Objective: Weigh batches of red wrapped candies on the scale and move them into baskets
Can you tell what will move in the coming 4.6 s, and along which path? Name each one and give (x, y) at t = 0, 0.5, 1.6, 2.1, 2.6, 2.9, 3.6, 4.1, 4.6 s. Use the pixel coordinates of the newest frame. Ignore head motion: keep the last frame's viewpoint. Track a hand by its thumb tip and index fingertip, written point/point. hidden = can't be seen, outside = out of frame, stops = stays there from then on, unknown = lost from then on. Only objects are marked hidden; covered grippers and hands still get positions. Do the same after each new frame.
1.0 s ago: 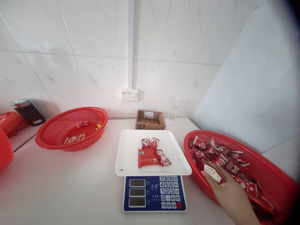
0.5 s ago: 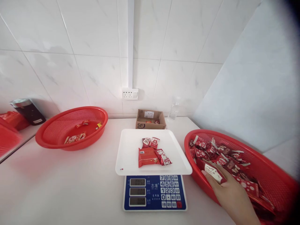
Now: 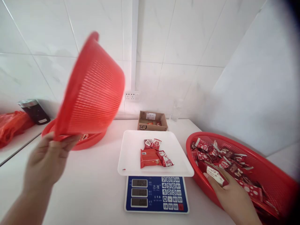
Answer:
red plastic basket: (73, 136) (73, 136) (48, 134) (45, 142) stops
red plastic basket: (91, 92) (112, 97) (90, 114) (93, 124) (97, 129) stops
large red snack packet: (150, 158) (150, 158) (150, 158) (150, 158) (150, 158) (150, 158) (148, 158) (95, 131) (95, 131)
small red and white candy: (148, 144) (148, 144) (148, 144) (148, 144) (148, 144) (148, 144) (148, 144) (148, 144) (138, 134)
left hand: (58, 138)/(60, 133) (91, 125)/(96, 125) (78, 131)/(81, 135) (81, 150)/(82, 146) (97, 147)/(97, 145) (108, 148)/(106, 140) (144, 164)/(147, 150) (135, 141)/(135, 132) (133, 136)/(142, 132)

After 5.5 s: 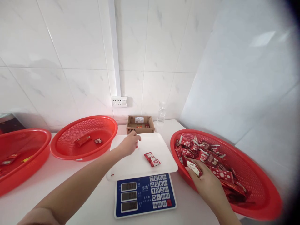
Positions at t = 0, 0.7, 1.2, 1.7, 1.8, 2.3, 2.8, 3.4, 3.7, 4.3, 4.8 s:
oblong red and white candy: (152, 159) (156, 161) (109, 134) (94, 147) stops
maroon and cream snack packet: (194, 167) (193, 168) (193, 168) (189, 156) (168, 154) (149, 151) (151, 155) (155, 155) (148, 156) (152, 156) (152, 156)
red candy packet with gold lettering: hidden hidden hidden (169, 146) (153, 147) (140, 151) (141, 162) (143, 163) (140, 161) stops
left hand: (135, 142)/(140, 141) (150, 163)/(158, 161) (106, 132)/(108, 127) (101, 163)/(102, 160) (103, 167)/(104, 162) (100, 167)/(103, 161) (102, 167)/(104, 162) stops
right hand: (189, 166)/(186, 159) (188, 166)/(187, 160) (188, 166)/(187, 160) (175, 153)/(177, 147) (158, 151)/(159, 145) (140, 150)/(142, 144) (142, 154)/(144, 147) (151, 150)/(157, 136) (141, 160)/(142, 150) (151, 160)/(150, 150) (185, 176)/(189, 169)

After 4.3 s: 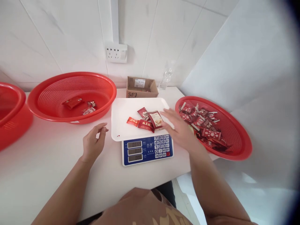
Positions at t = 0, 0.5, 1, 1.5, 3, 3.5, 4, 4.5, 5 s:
small orange-red candy: hidden hidden hidden hidden hidden hidden hidden (184, 113) (145, 119)
right hand: (161, 122)/(157, 113) (187, 135)/(189, 130) (186, 135)/(189, 131) (189, 137)/(189, 127) (189, 132)/(187, 129) (186, 130)/(185, 129) unknown

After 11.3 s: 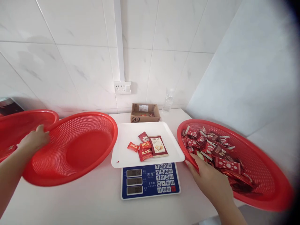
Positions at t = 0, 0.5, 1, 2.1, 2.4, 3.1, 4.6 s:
maroon and cream snack packet: (158, 146) (158, 146) (158, 146) (158, 146) (158, 146) (157, 141) (96, 132)
small orange-red candy: (133, 147) (136, 148) hidden hidden (86, 154) stops
dark red candy with white emblem: (144, 137) (144, 137) (144, 137) (106, 125) (80, 138) stops
left hand: (55, 128)/(43, 125) (132, 155)/(140, 148) (111, 131)/(111, 131) (108, 127)/(109, 127) (135, 145)/(135, 134) (151, 143)/(155, 142) unknown

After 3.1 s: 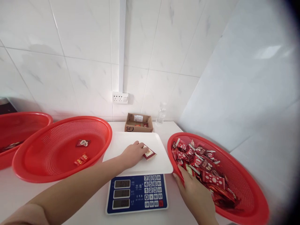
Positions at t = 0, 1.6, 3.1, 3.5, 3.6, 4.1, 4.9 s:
maroon and cream snack packet: (148, 152) (89, 139) stops
handful of red wrapped candies: hidden hidden (203, 161) (206, 172) (207, 170) (184, 143) (141, 150)
right hand: (178, 173)/(178, 167) (178, 173)/(178, 167) (203, 162)/(202, 159) (199, 171)/(201, 164) (201, 162)/(202, 163) (181, 131)/(183, 133) (134, 138)/(137, 138)

